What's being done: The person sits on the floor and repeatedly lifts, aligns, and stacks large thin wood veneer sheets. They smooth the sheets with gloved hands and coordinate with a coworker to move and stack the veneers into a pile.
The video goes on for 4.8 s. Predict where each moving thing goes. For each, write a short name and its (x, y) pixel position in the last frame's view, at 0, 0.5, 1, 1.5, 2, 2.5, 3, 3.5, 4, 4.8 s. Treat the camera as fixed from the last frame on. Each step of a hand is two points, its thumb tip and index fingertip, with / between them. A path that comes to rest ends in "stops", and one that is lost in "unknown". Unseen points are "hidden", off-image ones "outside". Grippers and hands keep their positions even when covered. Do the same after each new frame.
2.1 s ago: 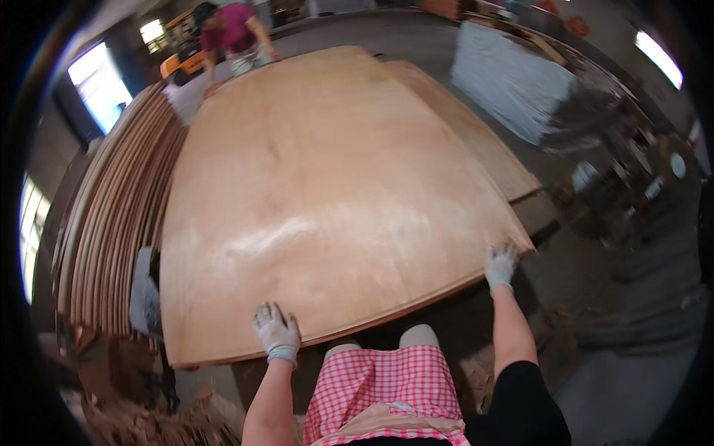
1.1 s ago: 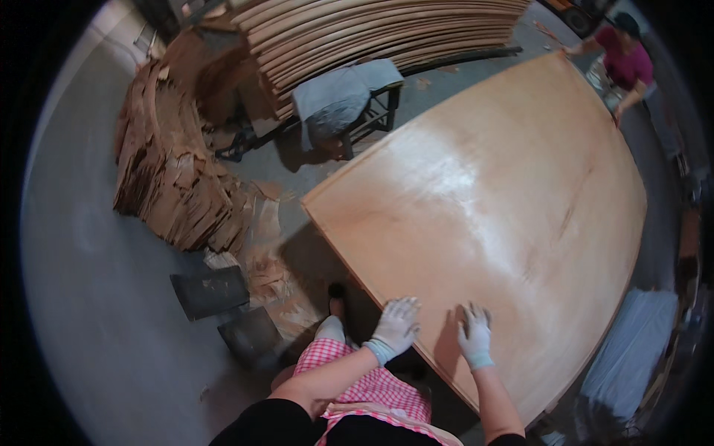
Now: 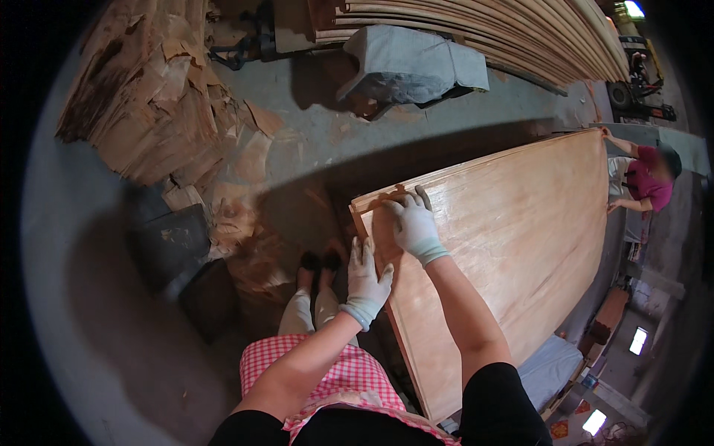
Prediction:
bundle of thin wood veneer sheets: (508, 240) (508, 241) (509, 236) (509, 236) (509, 234) (508, 233) (509, 227) stops
left hand: (389, 267)/(365, 237) (379, 248)/(368, 243) (374, 237)/(358, 230) (375, 237)/(358, 230) (370, 236)/(354, 229) (373, 240)/(356, 232) (376, 243)/(360, 230) (372, 231)/(361, 230) (374, 233)/(362, 226) (363, 231)/(354, 228)
right hand: (399, 219)/(386, 201) (397, 218)/(397, 213) (392, 207)/(394, 203) (391, 208)/(387, 198) (392, 213)/(388, 198) (393, 211)/(392, 201) (402, 222)/(401, 211) (391, 211)/(391, 201) (394, 214)/(395, 211) (388, 208)/(383, 192)

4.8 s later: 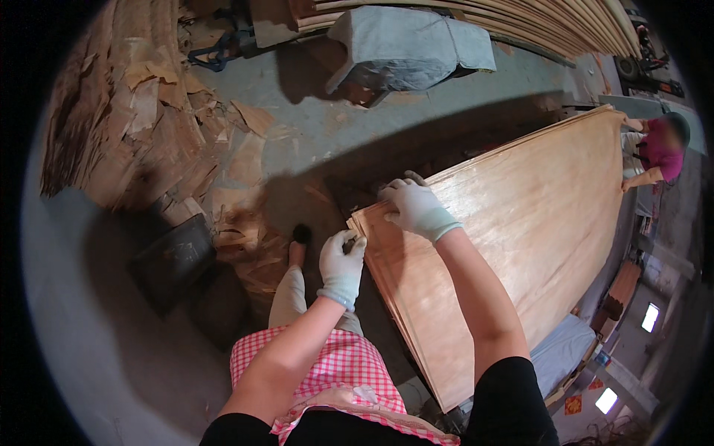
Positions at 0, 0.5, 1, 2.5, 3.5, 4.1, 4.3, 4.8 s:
bundle of thin wood veneer sheets: (513, 232) (524, 232) (526, 269) (512, 254) (517, 244) (517, 244) (523, 245) (534, 248)
left hand: (363, 239)/(353, 235) (394, 268)/(372, 237) (431, 297)/(402, 309) (368, 252)/(367, 264) (375, 255)/(366, 265) (379, 263)/(357, 244) (399, 283)/(370, 257) (400, 293)/(385, 261)
right hand: (388, 214)/(382, 196) (415, 230)/(409, 225) (405, 348)/(386, 342) (419, 336)/(408, 342) (408, 253)/(400, 255) (408, 226)/(400, 224) (426, 232)/(418, 227) (393, 262)/(433, 238)

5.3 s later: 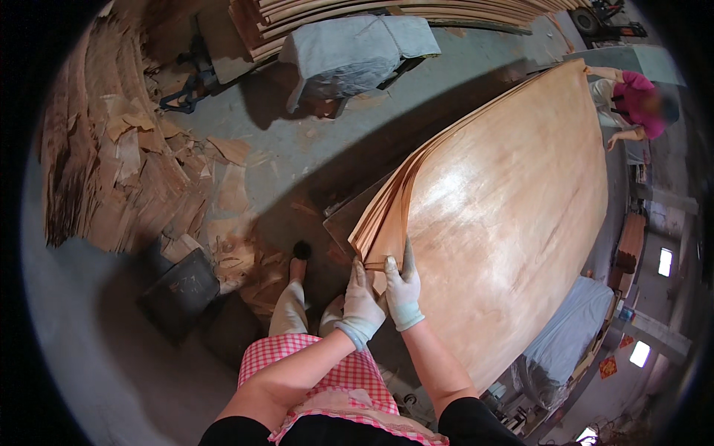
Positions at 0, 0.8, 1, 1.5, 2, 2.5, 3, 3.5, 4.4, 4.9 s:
bundle of thin wood veneer sheets: (513, 206) (514, 235) (505, 239) (484, 237) (485, 228) stops
left hand: (388, 292)/(355, 260) (425, 289)/(407, 297) (449, 308)/(444, 297) (328, 237)/(325, 247) (343, 255)/(345, 264) (348, 247)/(345, 262) (343, 236)/(318, 215) (340, 240)/(327, 239) (345, 225)/(319, 209) (365, 255)/(349, 231)
right hand: (386, 259)/(405, 236) (420, 341)/(392, 339) (447, 373)/(437, 353) (443, 357)/(430, 354) (448, 361)/(442, 355) (444, 358)/(438, 357) (446, 358)/(437, 354) stops

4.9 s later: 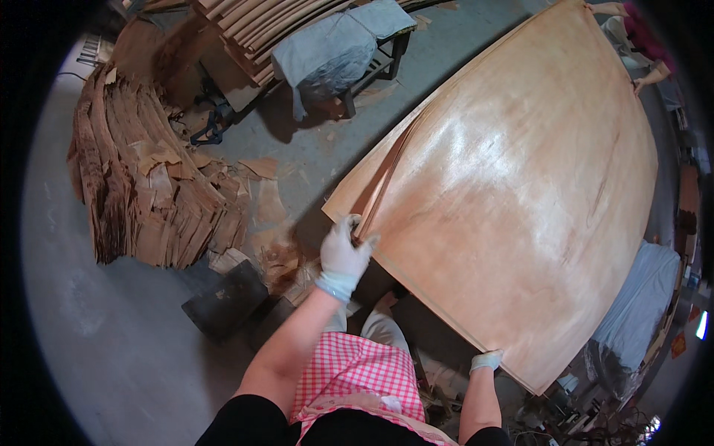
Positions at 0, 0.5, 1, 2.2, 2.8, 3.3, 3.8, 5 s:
bundle of thin wood veneer sheets: (519, 187) (517, 184) (527, 186) (517, 161) (538, 190) (563, 262) (577, 274) (598, 248)
left hand: (373, 236)/(353, 214) (346, 211)/(345, 221) (345, 211)/(344, 221) (382, 230)/(366, 222) (374, 227)/(370, 231) (409, 240)/(412, 229) (342, 221)/(334, 195) (348, 182)/(358, 178)
right hand: (505, 348)/(496, 343) (501, 348)/(494, 342) (464, 349)/(450, 356) (388, 182)/(377, 177) (460, 237)/(483, 230) (421, 346)/(418, 336) (510, 392)/(512, 373) (543, 386)/(540, 386)

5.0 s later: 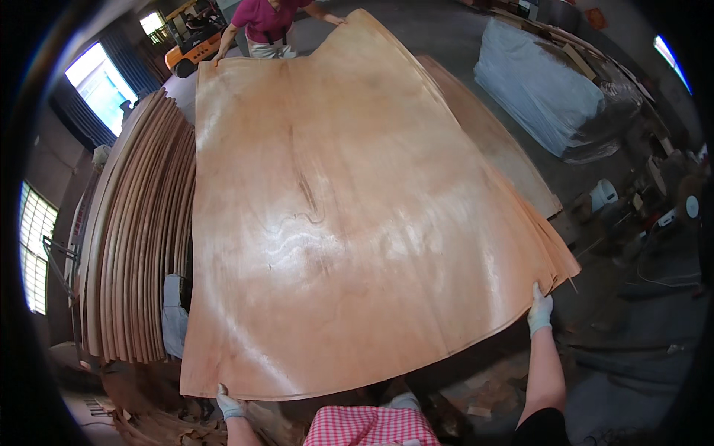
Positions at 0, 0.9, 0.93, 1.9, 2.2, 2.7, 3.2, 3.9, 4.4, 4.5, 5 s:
bundle of thin wood veneer sheets: (340, 217) (277, 243) (274, 244) (333, 214) (332, 214) (324, 207) (241, 215) (76, 270) (99, 259) (101, 258) (83, 262)
left hand: (216, 381)/(225, 374) (227, 385)/(235, 380) (229, 385)/(235, 380) (391, 379)/(391, 357) (393, 378)/(381, 355) (336, 366)/(338, 369) (220, 372)/(228, 370) (56, 323)/(56, 327) (86, 329)/(81, 326) (91, 331)/(84, 325) (96, 337)/(91, 326)
right hand: (533, 282)/(539, 280) (362, 389)/(362, 361) (361, 390)/(362, 362) (378, 443)/(381, 437) (452, 319)/(462, 312) (457, 321)/(461, 317) (338, 351)/(350, 344) (82, 328)/(90, 332) (113, 338)/(122, 344) (116, 334)/(123, 343) (88, 326)/(86, 310)

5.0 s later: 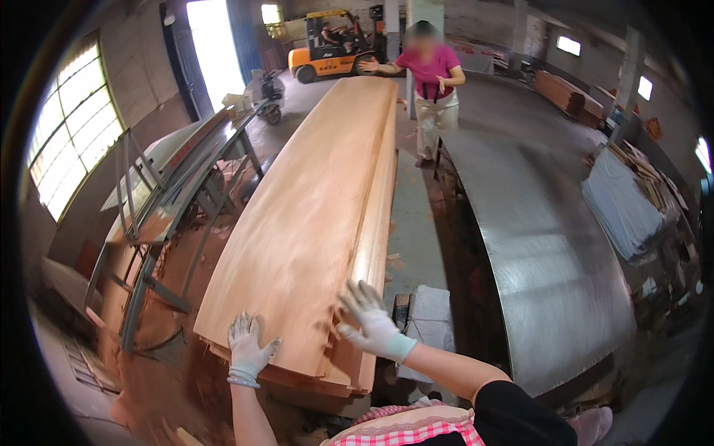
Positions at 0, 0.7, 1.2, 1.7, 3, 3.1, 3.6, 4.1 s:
bundle of thin wood veneer sheets: (312, 206) (334, 189) stops
left hand: (278, 342)/(254, 315) (297, 361)/(291, 350) (506, 408)/(508, 396) (525, 440)/(528, 434) (521, 441)/(520, 444) (526, 441)/(524, 445) (570, 432)/(562, 437) (610, 397)/(605, 401)
right hand: (343, 326)/(344, 293) (438, 382)/(435, 374) (492, 418)/(486, 409) (513, 423)/(507, 418) (511, 428)/(508, 420) (511, 430)/(508, 423) (560, 426)/(556, 426) (593, 400)/(589, 402)

